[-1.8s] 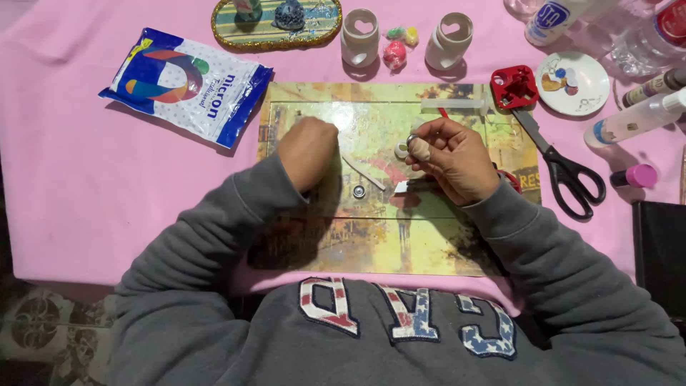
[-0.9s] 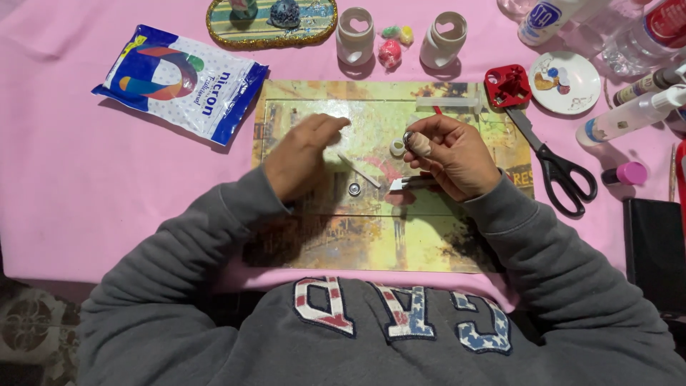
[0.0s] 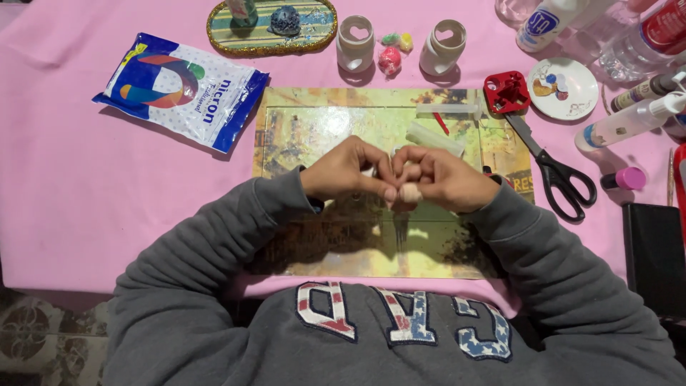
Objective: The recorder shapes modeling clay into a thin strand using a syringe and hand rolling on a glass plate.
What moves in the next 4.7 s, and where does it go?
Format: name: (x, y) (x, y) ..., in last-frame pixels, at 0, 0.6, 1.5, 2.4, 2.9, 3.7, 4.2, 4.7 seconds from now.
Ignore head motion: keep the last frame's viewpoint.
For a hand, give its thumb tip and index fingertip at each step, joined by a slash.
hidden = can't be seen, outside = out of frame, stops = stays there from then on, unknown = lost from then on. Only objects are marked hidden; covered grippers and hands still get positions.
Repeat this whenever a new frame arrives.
small metal disc: (443, 143) (479, 137) (474, 144) stops
thin white clay strand: (368, 180) (368, 180) (368, 180) (350, 171) (368, 166) hidden hidden hidden
white modeling clay piece: (370, 172) (353, 137) (370, 141) (366, 141) (365, 140) (381, 143) (414, 152) (405, 170)
left hand: (400, 204)/(398, 188) (374, 143)/(368, 135) (387, 145)/(386, 141) (363, 112)/(361, 132) (359, 110)/(380, 137) (380, 140)/(394, 146) (407, 168)/(421, 154) (405, 171)/(417, 176)
right hand: (394, 192)/(390, 173) (482, 133)/(479, 128) (385, 147)/(374, 130) (361, 185)/(371, 168) (374, 153)/(379, 149) (362, 179)/(375, 116) (414, 160)/(406, 148) (400, 195)/(386, 154)

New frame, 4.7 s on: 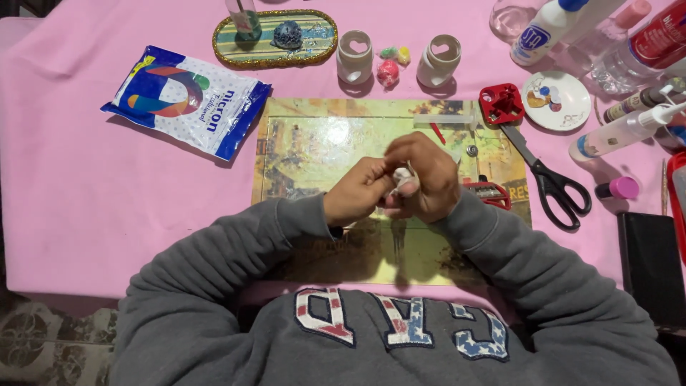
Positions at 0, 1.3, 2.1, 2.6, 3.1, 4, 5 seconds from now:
white modeling clay piece: (402, 177) (371, 160) (385, 170) (391, 168) (393, 172) (394, 158) (392, 192)
left hand: (401, 177)/(414, 182) (355, 120)/(383, 155) (376, 162)/(409, 182) (388, 158)/(393, 193) (378, 160)/(406, 174) (383, 150)/(379, 193) (379, 195)/(404, 212)
right hand: (397, 201)/(382, 161) (368, 172)/(369, 141) (393, 146)/(367, 139) (405, 161)/(362, 141) (397, 165)/(366, 163) (415, 158)/(364, 140) (412, 191)/(351, 193)

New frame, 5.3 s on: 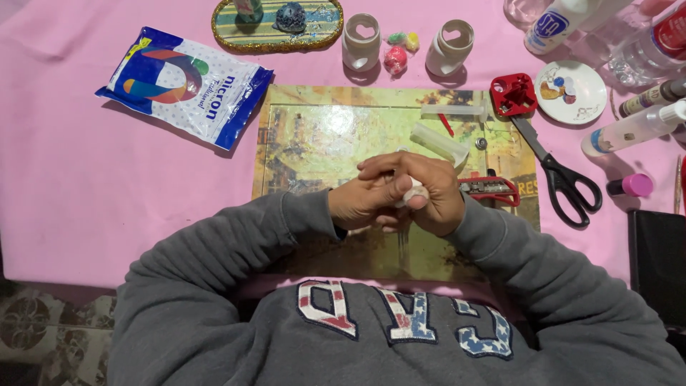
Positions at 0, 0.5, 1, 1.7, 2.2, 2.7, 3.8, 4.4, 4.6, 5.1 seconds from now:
white modeling clay piece: (414, 193) (404, 204) (430, 202) (405, 158) (389, 131) (406, 191) (396, 189) (451, 134) (450, 135) (447, 138)
irregular white clay scrap: hidden hidden hidden hidden hidden hidden hidden (390, 150) (362, 130) (356, 133)
left hand: (408, 183)/(417, 200) (396, 203)/(424, 173) (422, 201)/(401, 229) (400, 152)/(362, 180) (393, 142)/(399, 112) (418, 205)/(410, 152) (406, 200)/(380, 187) (380, 160)/(363, 166) (353, 146)/(347, 139) (362, 142)/(359, 115)
right hand: (414, 203)/(388, 192) (398, 220)/(382, 187) (443, 195)/(428, 205) (493, 101)/(469, 146) (412, 124)/(399, 147) (405, 151)/(411, 192) (404, 158)/(407, 203) (451, 96)/(429, 114) (433, 109)/(419, 128) (439, 131)/(433, 75)

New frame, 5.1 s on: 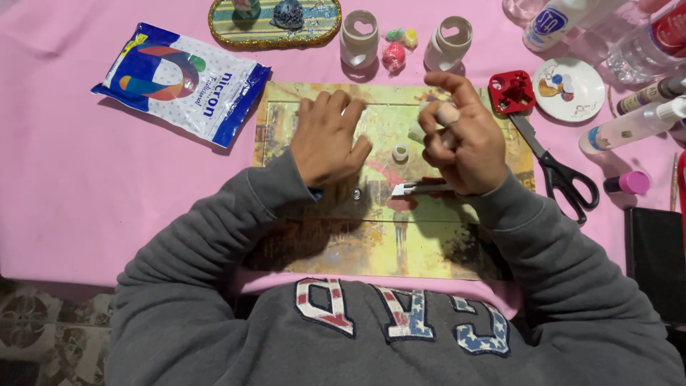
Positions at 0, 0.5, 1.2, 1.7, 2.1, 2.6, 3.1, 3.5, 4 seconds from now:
translucent syringe barrel: (416, 132) (416, 132) (416, 132) (416, 132) (416, 132) (416, 132) (435, 129) (419, 158) (429, 149)
white modeling clay piece: (447, 138) hidden hidden hidden hidden (390, 120) (389, 119) (379, 124) (367, 129)
irregular white clay scrap: (356, 133) (344, 140) stops
left hand: (362, 141)/(359, 115) (408, 218)/(383, 84) (346, 178)/(402, 24) (429, 234)/(469, 101) (494, 146)/(436, 71) (408, 119)/(408, 105) (394, 120)/(396, 101) (418, 157)/(406, 138) (376, 127)/(374, 133)
right hand: (439, 131)/(433, 75) (387, 191)/(377, 84) (459, 204)/(419, 101) (576, 120)/outside (533, 100)/(474, 12) (455, 83)/(454, 89) (438, 141)/(439, 123) (416, 162)/(411, 153) (428, 151)/(426, 139)

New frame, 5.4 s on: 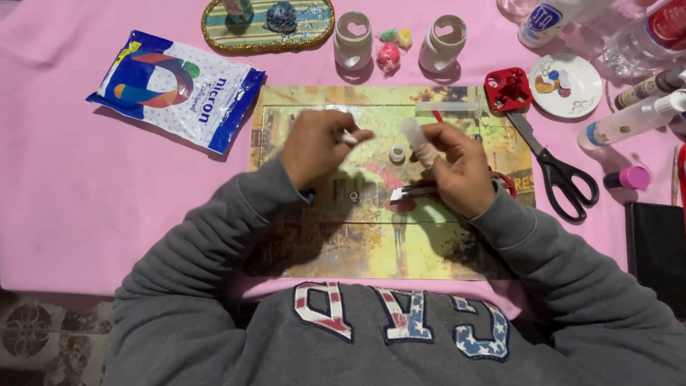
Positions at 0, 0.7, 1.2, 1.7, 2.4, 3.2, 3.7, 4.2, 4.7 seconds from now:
small metal disc with hole: (353, 196) hidden hidden (383, 144) (386, 149) (373, 149) (382, 149) (389, 149) (394, 149)
white modeling clay piece: (348, 137) (346, 153) (344, 163) stops
left hand: (372, 138)/(354, 137) (368, 161)/(364, 150) (357, 184)/(361, 183) (384, 146)/(385, 132) (391, 152)/(386, 138) (364, 146)/(370, 137) (366, 174)/(399, 151) (374, 177)/(401, 149) (327, 138)/(339, 115)
right hand: (417, 145)/(410, 135) (409, 155)/(407, 129) (399, 155)/(397, 137) (404, 163)/(408, 133) (414, 149)/(400, 125) (407, 162)/(389, 143) (408, 160)/(390, 139) (406, 161)/(386, 142) (407, 152)/(390, 136)

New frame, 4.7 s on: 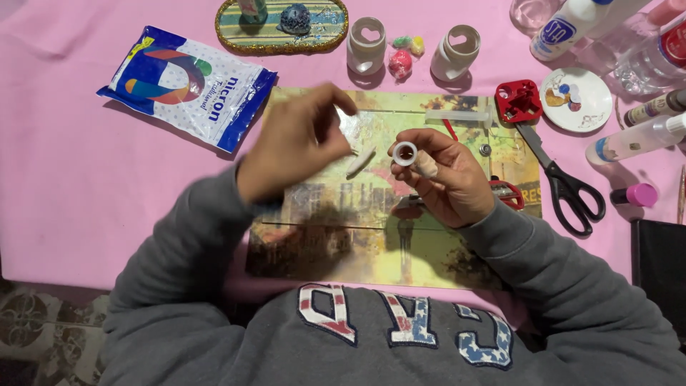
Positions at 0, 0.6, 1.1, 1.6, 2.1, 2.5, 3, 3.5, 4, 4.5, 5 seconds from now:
white plastic ring cap: (405, 153) (403, 151) (397, 158) (396, 156) (400, 147) (408, 142) (407, 142) (397, 159) (402, 153) (408, 140) (422, 115)
left hand: (338, 138)/(351, 116) (396, 151)/(401, 137) (392, 155)/(400, 156) (396, 154)/(393, 142) (397, 142)/(395, 142) (406, 157)/(411, 137) (409, 157)/(409, 142) (393, 165)/(403, 148) (404, 159)/(404, 144) (411, 141)/(414, 137) (428, 112)/(429, 83)
right hand: (418, 156)/(401, 139) (413, 153)/(399, 133) (403, 158)/(393, 140) (403, 159)/(395, 139) (406, 152)/(401, 131) (414, 148)/(411, 126) (416, 147)/(409, 129) (402, 157)/(395, 145) (411, 153)/(401, 141) (417, 147)/(403, 125) (427, 129)/(423, 101)

